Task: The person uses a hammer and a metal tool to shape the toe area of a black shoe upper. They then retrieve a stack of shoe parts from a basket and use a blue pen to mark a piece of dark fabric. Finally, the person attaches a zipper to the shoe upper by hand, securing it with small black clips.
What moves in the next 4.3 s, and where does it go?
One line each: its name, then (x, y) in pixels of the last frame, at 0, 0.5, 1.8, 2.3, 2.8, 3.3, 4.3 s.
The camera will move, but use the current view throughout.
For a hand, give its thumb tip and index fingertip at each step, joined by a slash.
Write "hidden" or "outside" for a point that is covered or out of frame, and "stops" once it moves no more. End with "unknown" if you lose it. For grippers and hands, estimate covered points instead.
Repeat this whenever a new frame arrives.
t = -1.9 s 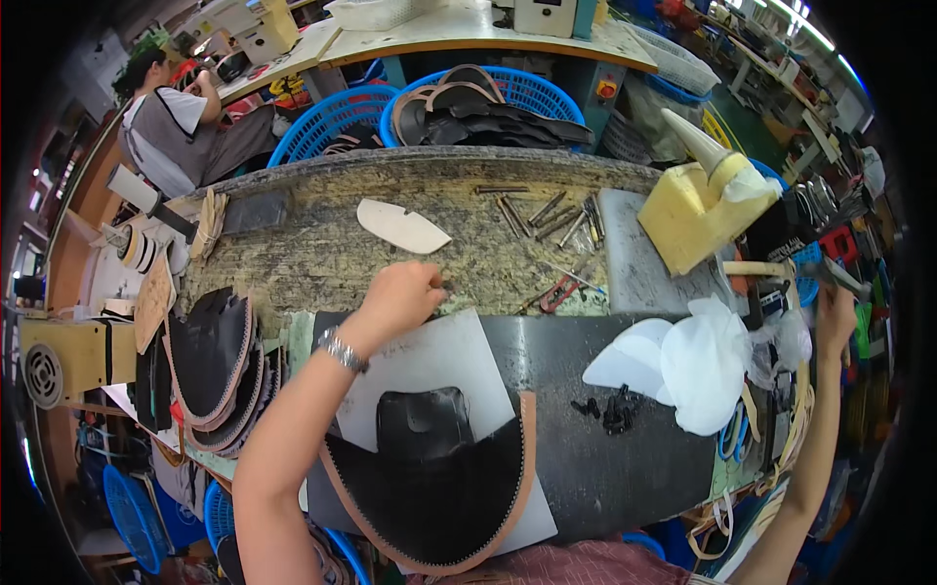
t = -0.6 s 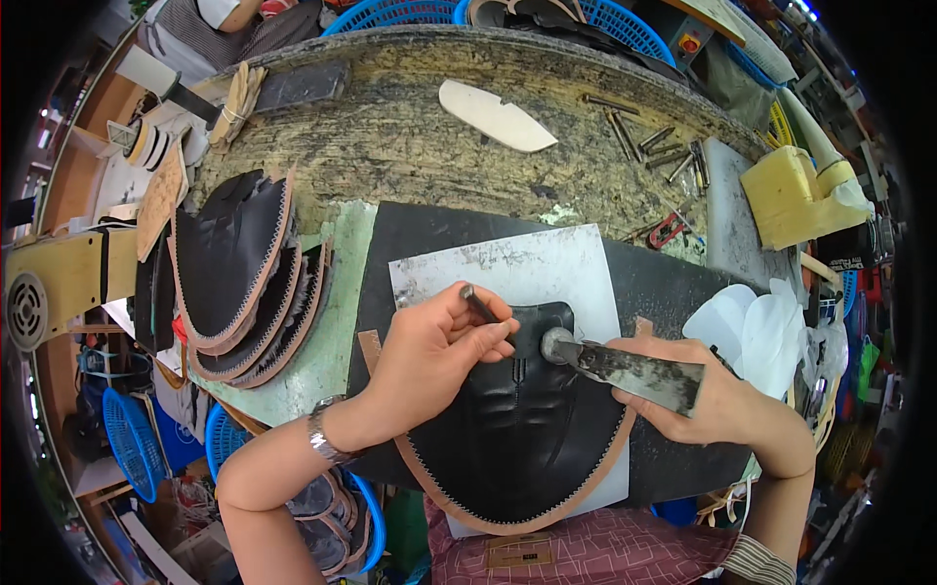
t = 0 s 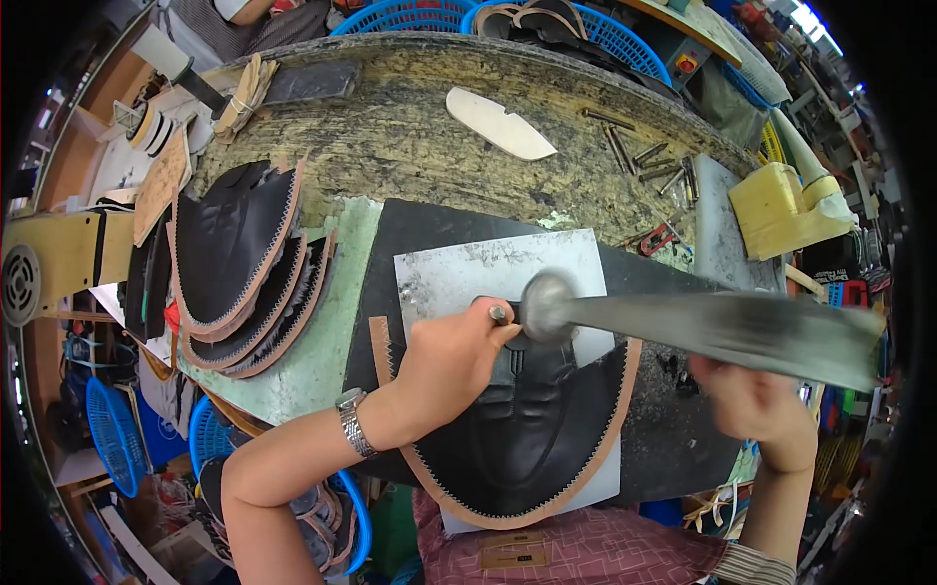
metal hammer with wooden handle: (710, 329) (638, 329) (723, 336) (581, 390) (704, 160) (593, 373) (622, 353)
metal hole punch: (499, 316) (492, 303) (511, 310) (284, 260) (554, 521) (421, 348) (437, 335)
black shoe upper with tan trim: (512, 421) (512, 421) (512, 421) (512, 414) (630, 186) stops
black shoe upper with tan trim: (234, 241) (234, 241) (234, 241) (223, 232) (465, 420) (480, 434) (480, 434)
left hand: (508, 330)/(499, 320) (511, 314)/(501, 312) (526, 326)/(515, 322) (285, 265)/(267, 276) (538, 527)/(539, 515) (431, 345)/(431, 342) (446, 344)/(444, 341)
right hand: (664, 418)/(650, 373) (640, 368)/(629, 353) (682, 377)/(665, 368) (610, 401)/(609, 378) (696, 193)/(702, 167) (609, 400)/(589, 385) (609, 405)/(595, 390)

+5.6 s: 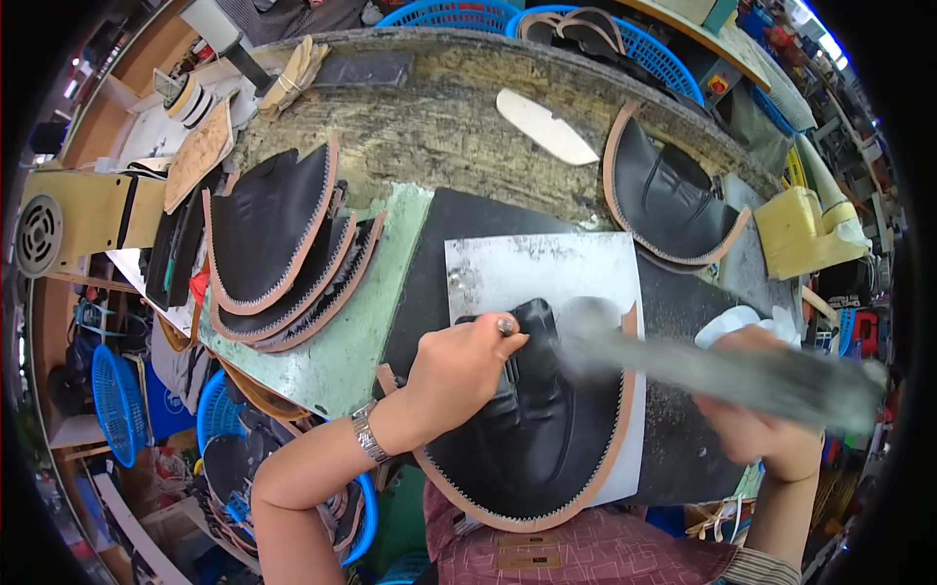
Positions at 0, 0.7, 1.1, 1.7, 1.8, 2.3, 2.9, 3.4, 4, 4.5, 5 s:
metal hammer with wooden handle: (725, 373) (738, 189) (743, 277) (655, 337) (733, 351) (655, 349) (651, 354) (657, 360) (601, 372) (777, 213) (638, 391)
metal hole punch: (507, 328) (281, 284) (572, 506) (502, 304) (499, 318) (511, 309) (523, 298) (520, 296) (456, 271) (349, 356) (475, 365)
black shoe upper with tan trim: (520, 417) (661, 213) (698, 199) (698, 199) (698, 199) (698, 199) (698, 199) (698, 199) (698, 199) hidden hidden
black shoe upper with tan trim: (268, 224) (278, 212) (538, 405) (535, 415) (535, 415) (535, 415) (535, 415) (535, 415) (535, 415) (717, 208) (707, 207)
black shoe upper with tan trim: hidden hidden (292, 242) (292, 242) (292, 242) (292, 242) (292, 242) (292, 242) (292, 242) (338, 242) (549, 433)
left hand: (528, 339)/(517, 330) (293, 297)/(290, 293) (559, 501)/(561, 495) (521, 314)/(511, 313) (522, 323)/(512, 319) (523, 320)/(515, 316) (535, 302)/(531, 303) (533, 298)/(527, 307) (458, 270)/(454, 285) (352, 386)/(344, 389) (499, 376)/(501, 368)
right hand: (681, 429)/(672, 409) (726, 222)/(742, 220) (714, 308)/(718, 294) (669, 382)/(665, 373) (685, 415)/(683, 403) (659, 392)/(662, 374) (649, 394)/(651, 382) (642, 397)/(643, 382) (631, 389)/(636, 363) (776, 229)/(784, 219) (661, 413)/(655, 385)

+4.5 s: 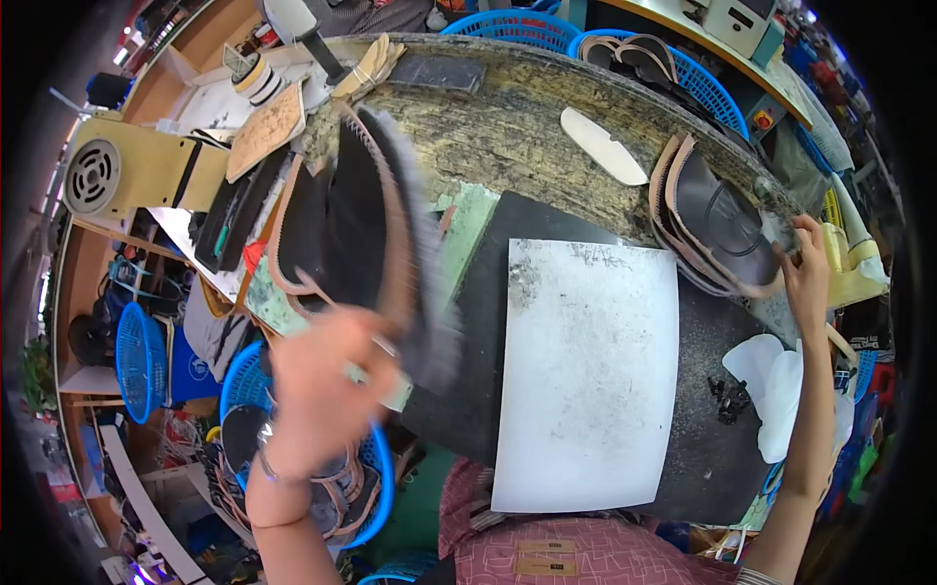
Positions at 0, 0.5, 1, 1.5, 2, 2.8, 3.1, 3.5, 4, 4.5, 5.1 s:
metal hammer with wooden handle: (779, 227) (647, 391) (666, 382) (649, 376) (652, 376) (674, 383) (645, 377) (707, 313) (752, 294) (671, 375) (680, 348)
metal hole punch: (384, 347) (499, 361) (503, 356) (510, 343) (515, 331) (537, 341) (507, 321) (558, 379) (628, 463) (545, 307) (550, 308)
black shoe upper with tan trim: (378, 241) (564, 428) (564, 428) (564, 428) (564, 428) (564, 428) (564, 428) (623, 374) (710, 231) stops
black shoe upper with tan trim: (303, 234) (303, 234) (303, 234) (303, 234) (303, 234) (303, 234) (303, 234) (304, 235) (565, 402) (579, 408) (579, 408)
left hand: (385, 376)/(378, 377) (521, 371)/(523, 364) (519, 362)/(513, 357) (521, 349)/(517, 351) (527, 333)/(524, 338) (543, 352)/(535, 344) (517, 317)/(517, 330) (290, 299)/(286, 296) (621, 475)/(611, 464) (560, 313)/(555, 311) (562, 311)/(557, 315)
right hand: (777, 242)/(785, 232) (669, 412)/(663, 385) (674, 413)/(675, 395) (647, 415)/(652, 392) (644, 410)/(647, 391) (665, 420)/(676, 410) (660, 388)/(658, 361) (707, 320)/(716, 303) (736, 344)/(740, 310) (676, 406)/(682, 393) (675, 381)/(676, 372)

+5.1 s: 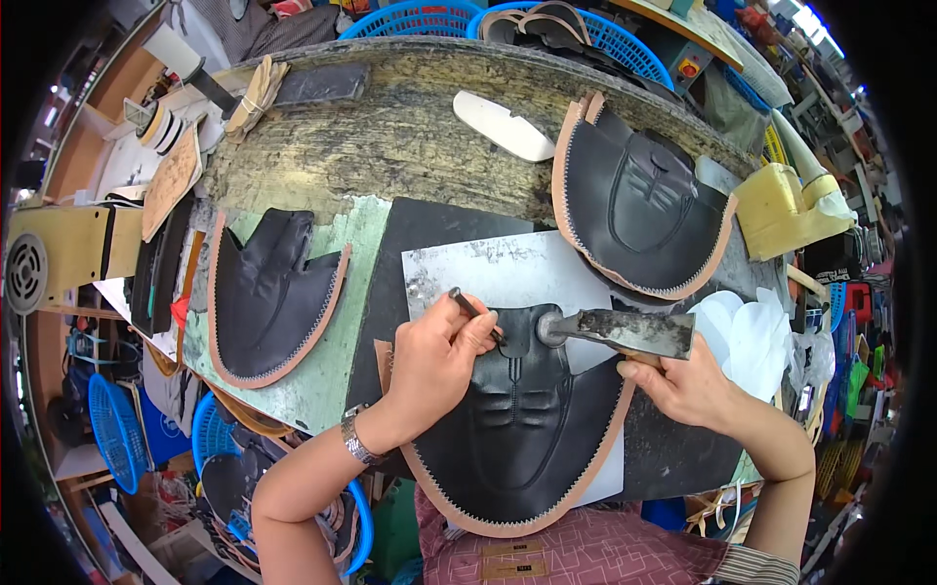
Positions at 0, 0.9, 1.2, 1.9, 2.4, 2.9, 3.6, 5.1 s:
metal hammer with wooden handle: (627, 332) (712, 410) (629, 350) (563, 415) (714, 175) (616, 401) (626, 378) (637, 396)
metal hole punch: (473, 312) (520, 340) (493, 308) (276, 339) (390, 456) (471, 353) (477, 344) (504, 353)
black shoe upper with tan trim: (512, 421) (512, 421) (512, 421) (498, 439) (655, 183) stops
black shoe upper with tan trim: (272, 297) (272, 297) (272, 297) (267, 292) (369, 324) (514, 455) stops
left hand: (485, 313)/(483, 317) (528, 337)/(516, 330) (502, 306)/(498, 314) (295, 347)/(290, 358) (375, 461)/(370, 469) (486, 357)/(485, 353) (499, 354)/(490, 352) (514, 365)/(511, 363)
right hand: (625, 368)/(626, 357) (651, 401)/(652, 383) (622, 386)/(625, 373) (609, 410)/(607, 390) (717, 193)/(731, 185) (651, 419)/(637, 391) (621, 416)/(619, 399) (630, 434)/(630, 417)

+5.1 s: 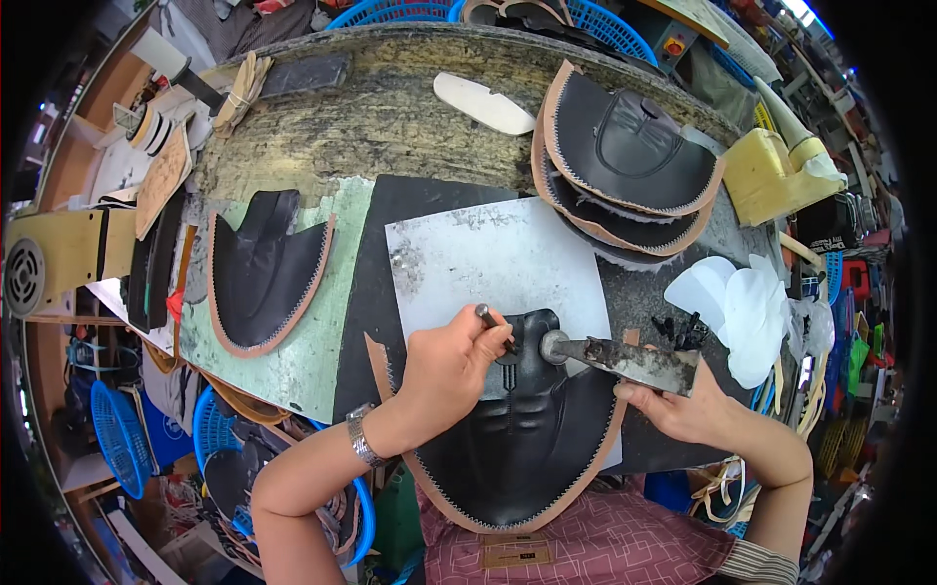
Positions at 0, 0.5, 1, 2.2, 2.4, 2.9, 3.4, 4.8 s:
metal hammer with wooden handle: (630, 361) (674, 354) (664, 432) (712, 261) (614, 366) (697, 447) (756, 465) (654, 362)
metal hole punch: (489, 322) (480, 321) (524, 367) (518, 432) (460, 332) (535, 353) (505, 358) (518, 347)
black shoe upper with tan trim: (265, 272) (265, 272) (265, 272) (516, 424) stops
left hand: (500, 333)/(497, 331) (491, 326)/(488, 328) (519, 359)/(521, 351) (515, 447)/(514, 444) (474, 332)/(475, 332) (509, 353)/(503, 346) (508, 359)/(498, 351) (521, 354)/(514, 343)
right hand: (625, 401)/(624, 384) (642, 397)/(632, 376) (650, 444)/(650, 423) (685, 296)/(692, 263) (640, 385)/(637, 367) (646, 422)/(651, 405) (642, 434)/(645, 413) (636, 413)/(640, 392)

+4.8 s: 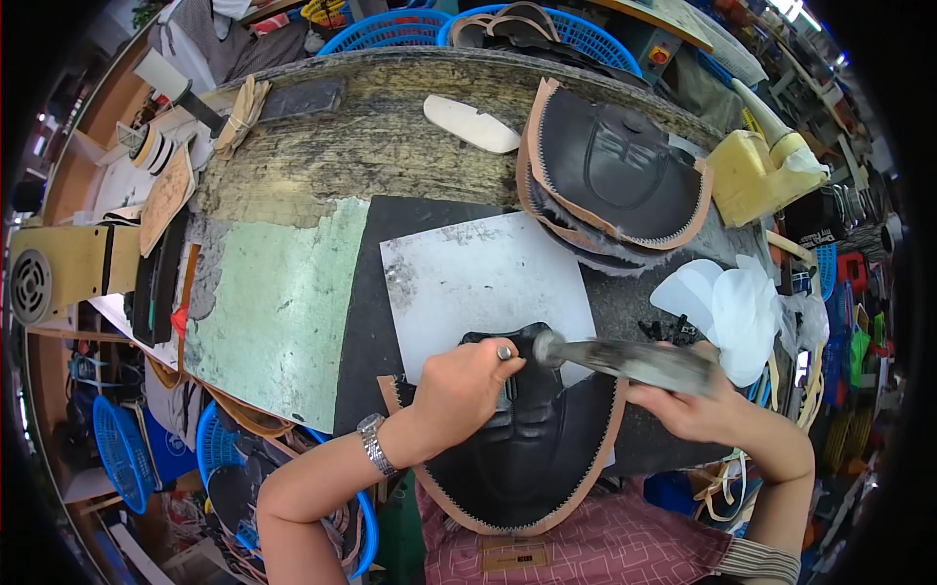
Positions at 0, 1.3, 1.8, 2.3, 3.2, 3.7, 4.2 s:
metal hammer with wooden handle: (637, 363) (639, 164) (637, 171) (637, 184) hidden hidden hidden
white plastic cutting board: (495, 344) (500, 350) (398, 251) (392, 98) (419, 89) stops
black shoe upper with tan trim: (512, 430) (585, 170) (586, 176) (589, 185) (578, 191) (628, 183) (245, 262)
left hand: (509, 362)/(502, 351) (548, 460)/(574, 415) (362, 233)/(339, 209) (323, 42)/(327, 49) (546, 143)/(530, 152) (588, 161)/(576, 134) (379, 320)/(398, 307)
right hand: (621, 412)/(625, 392) (634, 191)/(658, 181) (636, 197)/(659, 191) (633, 211)/(656, 198) (762, 272)/(774, 248) (665, 227)/(670, 195) (269, 272)/(241, 231)

